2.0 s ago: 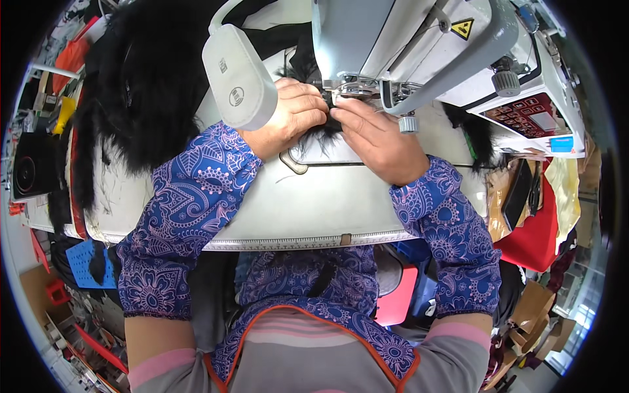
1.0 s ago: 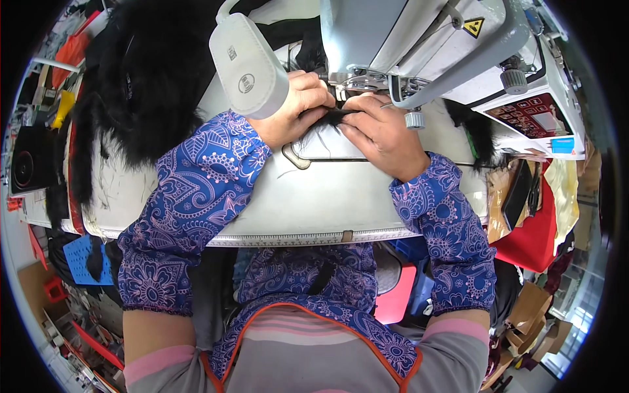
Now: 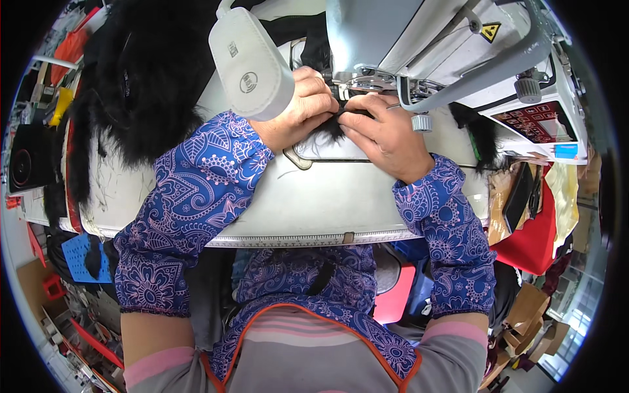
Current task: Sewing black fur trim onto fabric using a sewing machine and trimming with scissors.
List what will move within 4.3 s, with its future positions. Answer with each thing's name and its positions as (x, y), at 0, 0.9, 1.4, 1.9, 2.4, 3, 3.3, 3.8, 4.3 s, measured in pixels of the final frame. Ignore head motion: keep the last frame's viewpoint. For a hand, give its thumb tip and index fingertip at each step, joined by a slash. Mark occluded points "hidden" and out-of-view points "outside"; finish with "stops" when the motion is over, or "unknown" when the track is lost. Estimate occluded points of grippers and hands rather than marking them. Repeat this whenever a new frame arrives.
black fabric piece with fur trim: (324, 81) (324, 86) (321, 79) (318, 64) (314, 60) (316, 60) (315, 63) (319, 82) (320, 81)
left hand: (324, 114)/(331, 106) (308, 131)/(321, 123) (310, 126)/(329, 118) (310, 112)/(331, 102) (310, 110)/(331, 98) (311, 109)/(335, 100) (311, 90)/(319, 81) (308, 110)/(318, 99) (315, 120)/(323, 113)
right hand: (350, 131)/(348, 119) (356, 138)/(346, 126) (367, 130)/(352, 118) (371, 114)/(354, 103) (372, 110)/(355, 100) (372, 110)/(355, 98) (373, 111)/(357, 98) (363, 130)/(359, 117) (358, 129)/(356, 120)

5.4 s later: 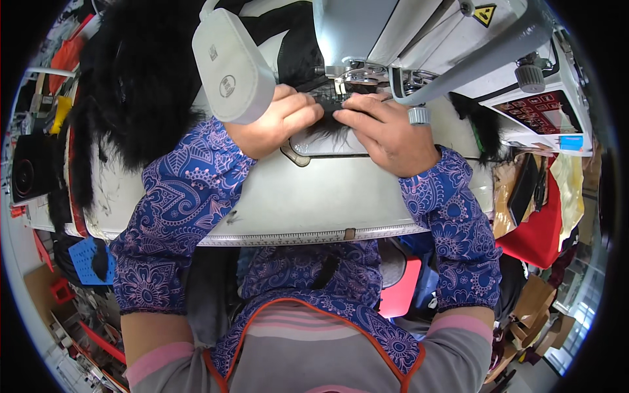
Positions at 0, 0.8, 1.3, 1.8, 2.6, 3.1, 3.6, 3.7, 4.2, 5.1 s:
black fabric piece with fur trim: (311, 77) (311, 72) (311, 72) (308, 66) (304, 55) (302, 55) (299, 51) stops
left hand: (298, 114)/(309, 109) (302, 120)/(317, 112) (302, 118)/(317, 111) (307, 117)/(322, 108) (306, 107)/(325, 95) (305, 108)/(323, 95) (308, 104)/(320, 92) (311, 108)/(324, 97) (306, 102)/(322, 89) (309, 99)/(318, 92)
right hand: (360, 127)/(344, 114) (355, 120)/(348, 110) (363, 124)/(349, 114) (366, 121)/(351, 108) (365, 108)/(351, 104) (364, 109)/(351, 102) (363, 108)/(351, 101) (364, 109)/(350, 101) (364, 105)/(346, 97) (357, 100)/(356, 90)

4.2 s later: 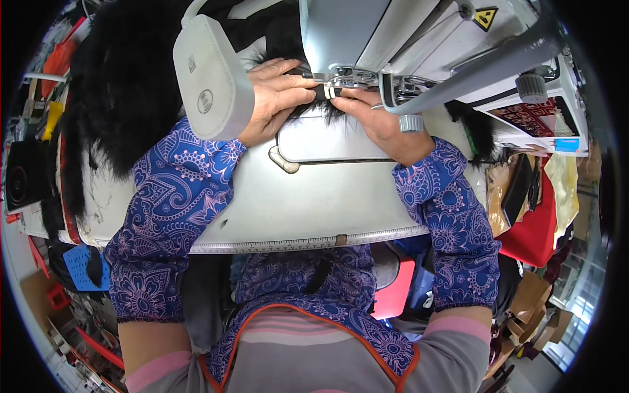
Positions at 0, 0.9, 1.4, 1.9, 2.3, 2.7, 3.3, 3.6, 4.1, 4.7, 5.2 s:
black fabric piece with fur trim: (291, 49) (291, 52) (301, 68) (298, 69) (295, 67) (293, 72) (293, 69) (294, 68) (291, 62) (289, 51) (292, 54)
left hand: (297, 106)/(313, 93) (299, 103)/(309, 96) (299, 118)/(309, 108) (298, 124)/(312, 115) (294, 127)/(310, 114) (295, 134)/(313, 125) (292, 128)/(312, 115) (294, 136)/(316, 124) (294, 119)/(313, 105) (296, 119)/(311, 100) (294, 96)/(305, 87)
right hand: (355, 108)/(338, 100) (348, 104)/(348, 93) (361, 120)/(356, 108) (351, 130)/(347, 119) (353, 126)/(345, 116) (355, 133)/(343, 121) (356, 129)/(342, 118) (359, 127)/(345, 114) (367, 123)/(346, 110) (368, 114)/(348, 101) (371, 106)/(349, 96)

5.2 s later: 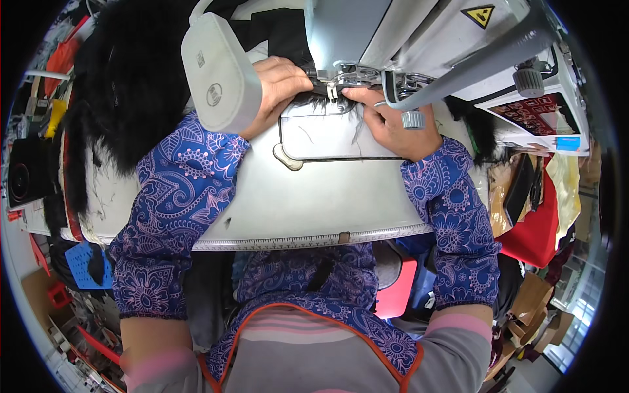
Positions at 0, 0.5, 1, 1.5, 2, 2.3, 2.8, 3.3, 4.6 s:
black fabric piece with fur trim: (295, 53) (296, 60) (293, 65) (288, 61) (285, 53) (282, 48) (283, 49) (299, 82) (292, 67)
left hand: (297, 95)/(308, 86) (303, 119)/(313, 105) (303, 127)/(316, 116) (297, 120)/(311, 111) (298, 110)/(316, 103) (298, 107)/(312, 100) (282, 85)/(299, 75) (274, 86)/(291, 64) (293, 129)/(309, 118)
right hand: (373, 105)/(352, 95) (362, 118)/(356, 109) (355, 131)/(345, 119) (346, 135)/(342, 118) (351, 122)/(346, 107) (351, 120)/(345, 103) (353, 113)/(348, 100) (353, 127)/(345, 115) (356, 121)/(346, 110)

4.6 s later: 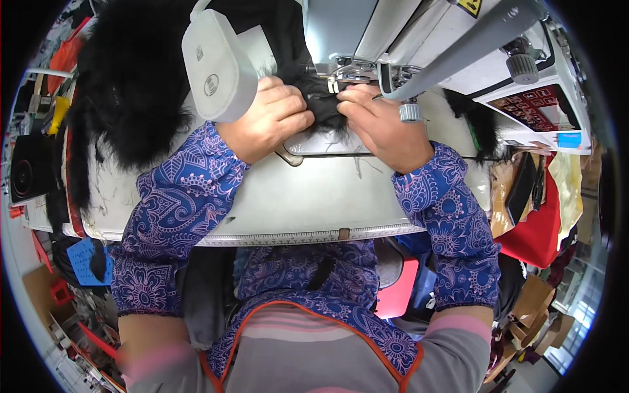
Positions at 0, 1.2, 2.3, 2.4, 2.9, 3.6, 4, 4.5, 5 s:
black fabric piece with fur trim: (295, 64) (295, 59) (295, 60) (294, 60) (294, 51) (292, 45) (289, 45) (295, 56) (293, 59)
left hand: (296, 125)/(311, 114) (304, 103)/(316, 92) (303, 123)/(317, 116) (299, 121)/(313, 115) (300, 114)/(320, 104) (304, 107)/(323, 93) (287, 88)/(306, 75) (314, 116)/(323, 103) (307, 127)/(317, 112)
right hand: (358, 118)/(348, 107) (346, 130)/(339, 98) (357, 123)/(342, 111) (359, 125)/(341, 109) (371, 112)/(350, 104) (373, 106)/(349, 95) (375, 104)/(356, 93) (354, 117)/(351, 106) (362, 125)/(344, 115)

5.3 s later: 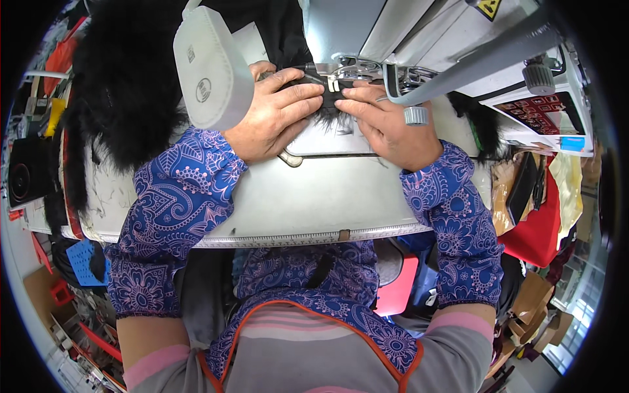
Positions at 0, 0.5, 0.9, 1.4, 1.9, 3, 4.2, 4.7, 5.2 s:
black fabric piece with fur trim: (291, 51) (286, 41) (286, 38) (244, 31) (234, 58) (221, 70) stops
black fur strip: (482, 119) (482, 119) (482, 119) (477, 113) (473, 108) (406, 150) (324, 167) (321, 172) (323, 167)
left hand: (302, 119)/(315, 98) (304, 115)/(319, 89) (305, 112)/(321, 87) (249, 69)/(238, 56) (233, 120)/(228, 97) (332, 203)/(360, 200) (208, 115)/(218, 100) (303, 108)/(303, 96) (313, 117)/(315, 102)
right hand: (364, 116)/(345, 105) (369, 106)/(346, 94) (371, 101)/(350, 88) (447, 100)/(447, 83) (471, 110)/(477, 92) (426, 76)/(427, 59) (398, 163)/(388, 148) (343, 123)/(348, 114) (341, 118)/(338, 106)

